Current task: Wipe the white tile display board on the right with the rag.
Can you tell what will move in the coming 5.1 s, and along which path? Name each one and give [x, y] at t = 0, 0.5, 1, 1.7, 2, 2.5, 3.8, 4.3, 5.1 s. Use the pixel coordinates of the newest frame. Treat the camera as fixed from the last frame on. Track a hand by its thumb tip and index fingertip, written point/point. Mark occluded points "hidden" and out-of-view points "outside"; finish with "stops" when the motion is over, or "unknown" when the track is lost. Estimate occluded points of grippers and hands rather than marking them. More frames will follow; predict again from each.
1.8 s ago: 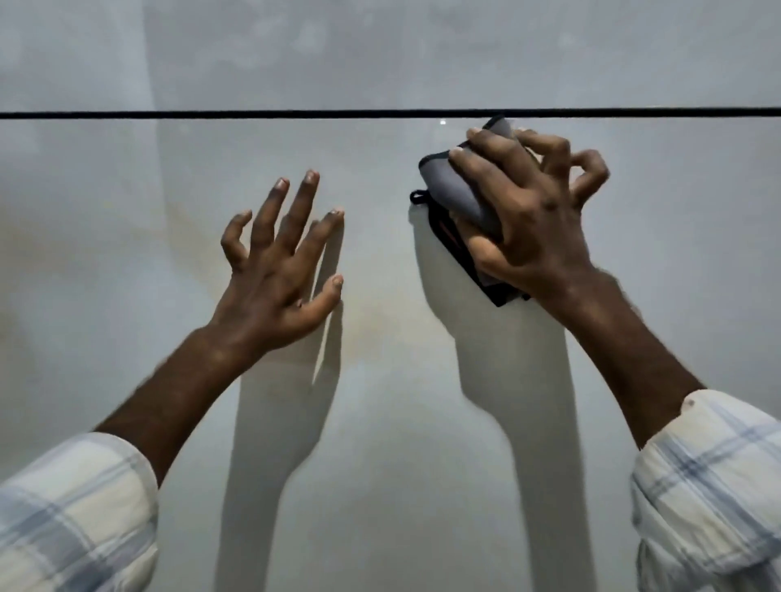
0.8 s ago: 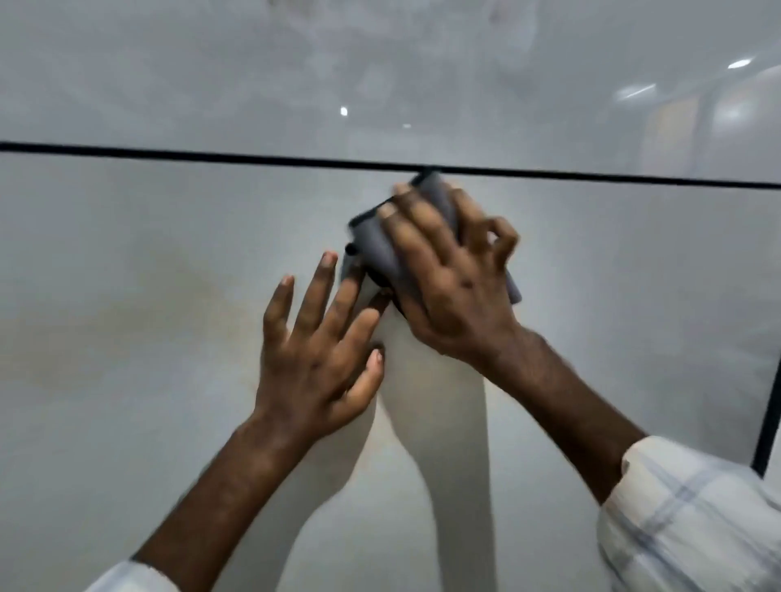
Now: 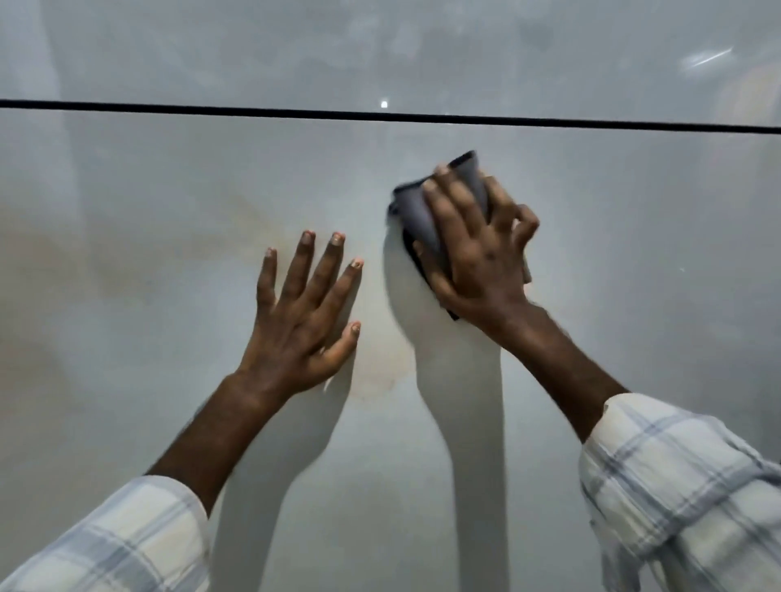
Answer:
grey rag with black trim: [447, 222] [455, 272] [515, 278] [440, 421] [469, 418] [457, 482] [483, 567] outside [489, 558]
left hand: [350, 315]/[347, 251] [358, 332]/[342, 270] [359, 333]/[341, 268] [363, 437]/[358, 374] [379, 444]/[359, 379] [394, 462]/[383, 399] [389, 474]/[378, 422] [377, 537]/[375, 478] [375, 541]/[373, 478]
right hand: [424, 240]/[434, 182] [452, 276]/[452, 229] [497, 285]/[523, 237] [449, 420]/[440, 382] [457, 434]/[459, 392] [469, 488]/[460, 449] [473, 560]/[518, 556] outside [452, 569]/[504, 536]

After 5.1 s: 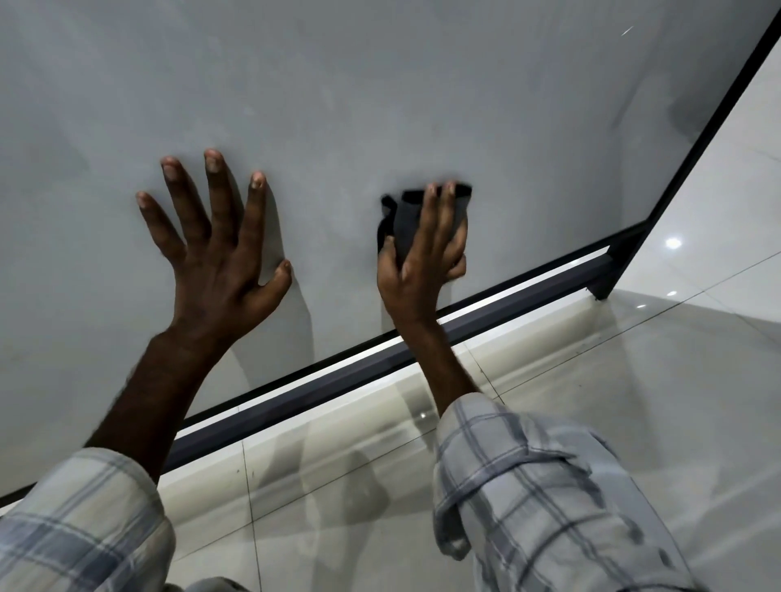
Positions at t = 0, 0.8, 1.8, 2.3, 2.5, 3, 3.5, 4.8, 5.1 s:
grey rag with black trim: [423, 226] [367, 204] [330, 245] [313, 266] [298, 255] [258, 227] [217, 177] hidden hidden
left hand: [281, 245]/[237, 167] [280, 251]/[239, 171] [222, 251]/[207, 191] [147, 252]/[114, 177] unknown
right hand: [385, 249]/[438, 199] [348, 233]/[398, 169] unknown

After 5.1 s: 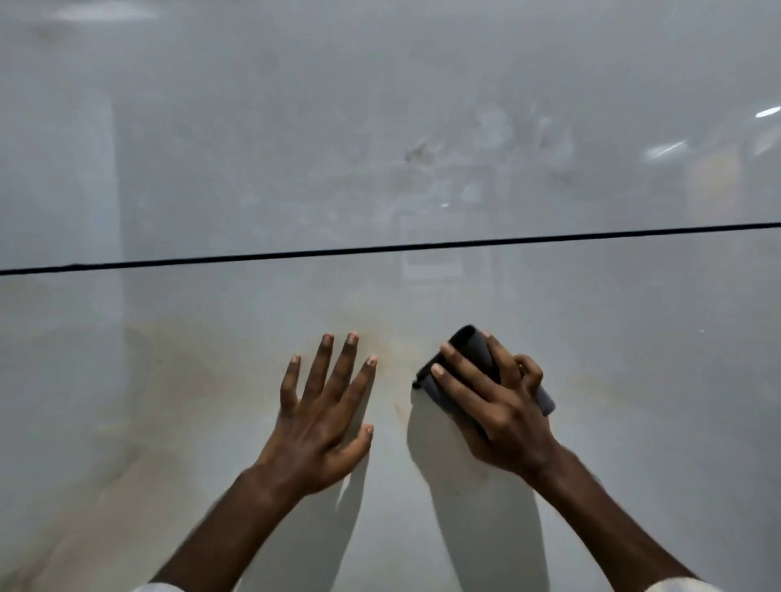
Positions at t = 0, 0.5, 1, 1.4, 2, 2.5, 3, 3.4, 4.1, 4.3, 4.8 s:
grey rag with black trim: [471, 372] [433, 226] [426, 312] [455, 262] [473, 267] [460, 278] [430, 299] [418, 303] [459, 405] [490, 406] [479, 498]
left hand: [364, 421]/[363, 354] [366, 428]/[363, 358] [365, 428]/[363, 356] [366, 425]/[363, 354] [365, 425]/[364, 356] [367, 423]/[365, 356] [366, 421]/[365, 354] [365, 418]/[362, 353] [364, 411]/[361, 349] [365, 449]/[371, 391] [349, 537]/[355, 470]
right hand: [455, 392]/[442, 359] [409, 242]/[404, 207] [416, 327]/[394, 299] [437, 295]/[430, 239] [448, 284]/[468, 233] [428, 305]/[456, 243] [404, 323]/[418, 270] [399, 335]/[400, 282] [447, 436]/[452, 390] [475, 437]/[488, 387] [457, 525]/[473, 476]

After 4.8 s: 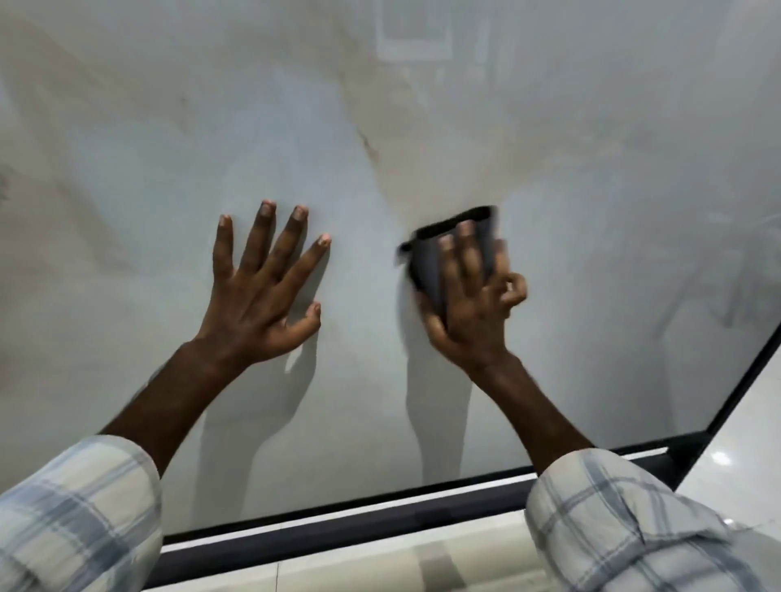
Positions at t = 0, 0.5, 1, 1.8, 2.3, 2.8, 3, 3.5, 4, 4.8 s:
grey rag with black trim: [451, 259] [389, 311] [449, 343] [375, 378] [387, 474] [367, 441] [311, 426] [359, 487] [325, 366] [317, 283]
left hand: [313, 292]/[315, 224] [317, 300]/[306, 235] [269, 388]/[272, 335] [249, 397]/[251, 345] [248, 398]/[249, 347] [227, 411]/[222, 360] [227, 411]/[221, 359] [227, 414]/[222, 361] [242, 369]/[221, 307] [221, 259]/[191, 172]
right hand: [425, 284]/[448, 237] [392, 330]/[388, 295] [414, 345]/[466, 324] [348, 380]/[394, 347] [391, 451]/[418, 470] [367, 431]/[400, 453] [283, 426]/[334, 405] [370, 475]/[390, 486] [311, 383]/[323, 339] [308, 310]/[313, 254]

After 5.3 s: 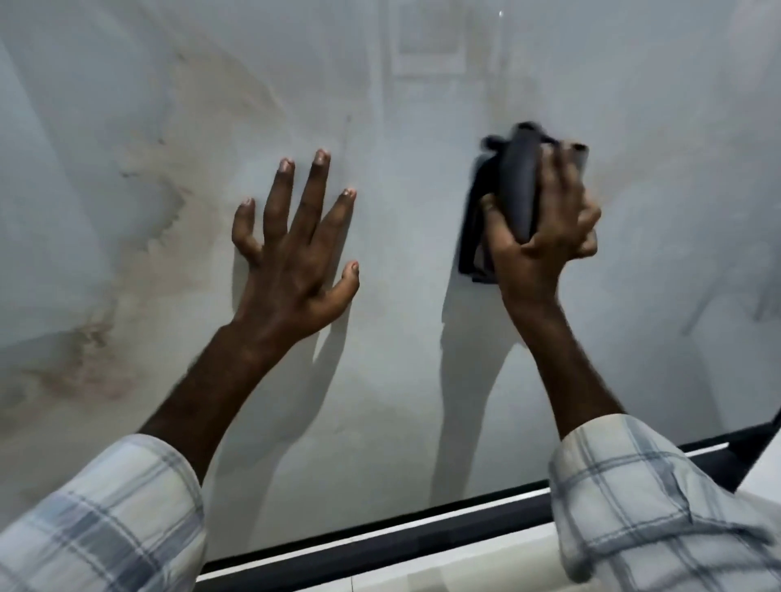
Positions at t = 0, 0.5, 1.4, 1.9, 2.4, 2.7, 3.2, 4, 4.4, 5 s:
grey rag with black trim: [517, 201] [428, 156] outside outside outside outside outside outside outside outside
left hand: [345, 258]/[337, 188] [316, 161]/[296, 63] [307, 60]/outside [308, 64]/outside [309, 67]/outside [311, 69]/outside [213, 91]/outside stops
right hand: [483, 208]/[531, 159] [422, 179]/[427, 107] outside outside outside outside outside outside outside [349, 0]/outside

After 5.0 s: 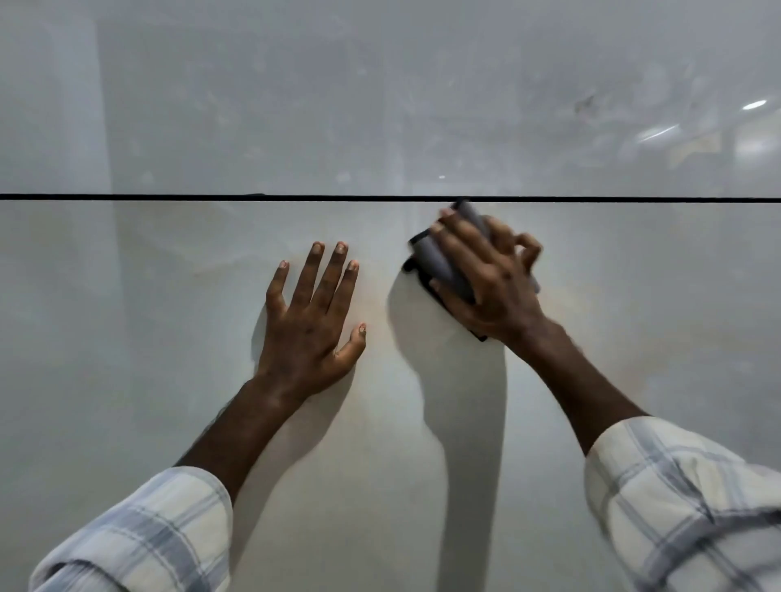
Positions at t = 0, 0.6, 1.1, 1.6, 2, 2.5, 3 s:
grey rag with black trim: [466, 264] [464, 326] [465, 390] [494, 351] [509, 373] [470, 451] [435, 534]
left hand: [354, 318]/[343, 256] [354, 422]/[350, 362] [368, 431]/[358, 367] [370, 431]/[358, 368] [370, 433]/[362, 372] [376, 493]/[374, 432] [376, 491]/[368, 432]
right hand: [448, 268]/[459, 220] [435, 351]/[434, 304] [447, 408]/[431, 371] [473, 367]/[494, 327] [485, 384]/[508, 348] [451, 468]/[455, 431] [430, 559]/[424, 522]

